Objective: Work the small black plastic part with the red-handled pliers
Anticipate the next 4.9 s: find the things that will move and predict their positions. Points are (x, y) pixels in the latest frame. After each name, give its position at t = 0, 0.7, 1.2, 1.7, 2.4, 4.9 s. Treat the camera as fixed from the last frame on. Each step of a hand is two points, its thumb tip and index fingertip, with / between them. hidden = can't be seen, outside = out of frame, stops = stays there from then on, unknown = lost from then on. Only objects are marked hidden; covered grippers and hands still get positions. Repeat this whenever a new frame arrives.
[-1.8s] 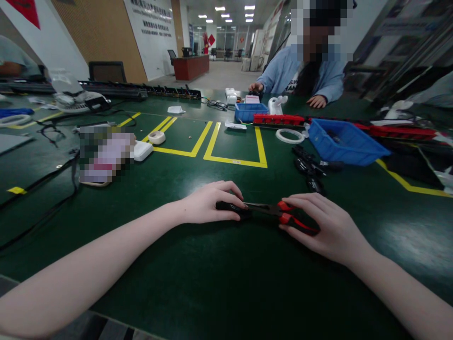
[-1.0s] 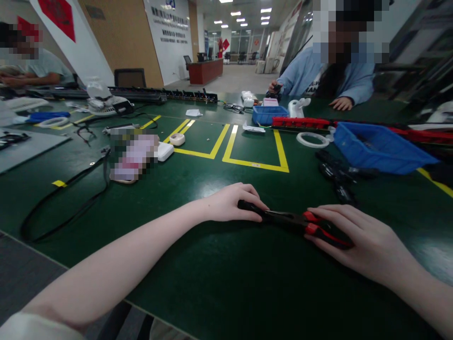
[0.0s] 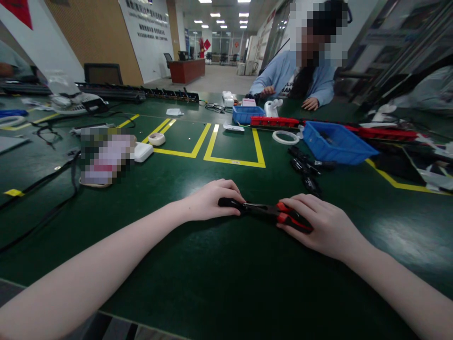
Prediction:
red-handled pliers: (277, 212) (277, 213) (278, 213) (278, 212) (278, 212) (287, 204)
small black plastic part: (233, 205) (233, 205) (233, 205) (233, 205) (234, 206) (254, 200)
left hand: (238, 213)/(245, 207) (239, 214)/(247, 205) (240, 214)/(247, 205) (239, 213)/(247, 205) (241, 214)/(250, 201) (265, 245)/(273, 246)
right hand: (283, 222)/(279, 205) (283, 223)/(277, 206) (283, 223)/(279, 205) (283, 223)/(279, 204) (283, 223)/(280, 204) (289, 216)/(289, 192)

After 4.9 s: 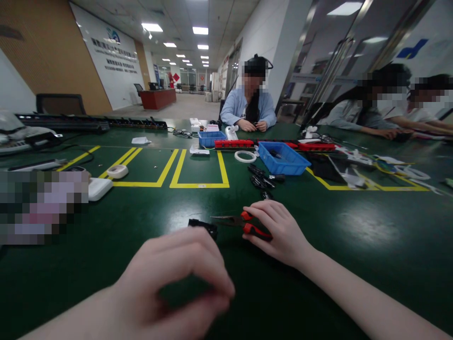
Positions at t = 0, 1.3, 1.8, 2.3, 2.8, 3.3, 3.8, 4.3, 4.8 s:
red-handled pliers: (243, 222) (239, 228) (239, 230) (240, 230) (242, 229) (242, 229) (241, 228) (237, 231) (237, 232)
small black plastic part: (203, 228) (197, 231) (199, 232) (200, 232) (203, 232) (202, 231) (201, 233) (202, 238) (197, 244)
left hand: (212, 274)/(221, 273) (202, 234)/(209, 224) (206, 239)/(212, 219) (207, 238)/(211, 224) (207, 239)/(213, 224) (207, 238)/(214, 223) (210, 239)/(212, 224) (211, 245)/(216, 220) (203, 261)/(213, 220)
right hand: (246, 233)/(243, 210) (245, 240)/(241, 219) (244, 242)/(240, 222) (245, 242)/(240, 222) (248, 241)/(241, 222) (248, 239)/(242, 220) (246, 240)/(242, 220) (242, 243)/(238, 223) (243, 245)/(239, 226)

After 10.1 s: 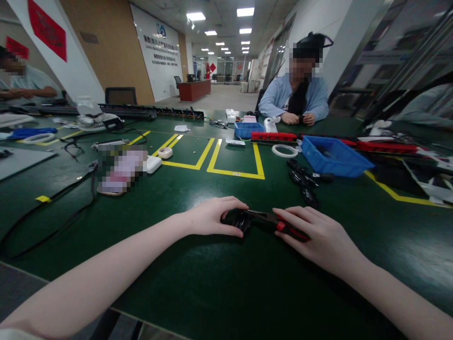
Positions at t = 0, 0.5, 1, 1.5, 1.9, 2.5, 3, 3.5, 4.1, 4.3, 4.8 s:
left hand: (242, 236)/(252, 209) (243, 237)/(251, 212) (235, 223)/(248, 221) (232, 211)/(245, 220) (243, 227)/(248, 221) (240, 224)/(247, 219) (240, 222)/(246, 215) (239, 219)/(249, 213) stops

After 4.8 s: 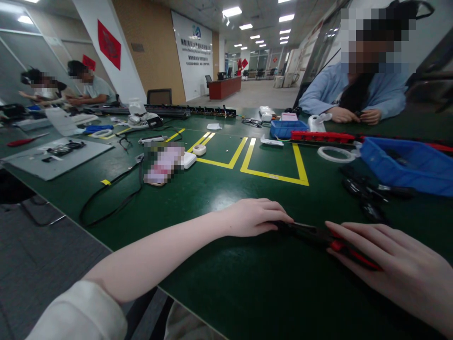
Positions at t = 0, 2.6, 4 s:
red-handled pliers: (329, 242) (333, 236) (360, 236)
left hand: (277, 228)/(294, 225) (432, 261)/outside (310, 243)/(324, 250)
right hand: (342, 248)/(325, 224) (337, 257)/(326, 230) (334, 236)/(338, 218)

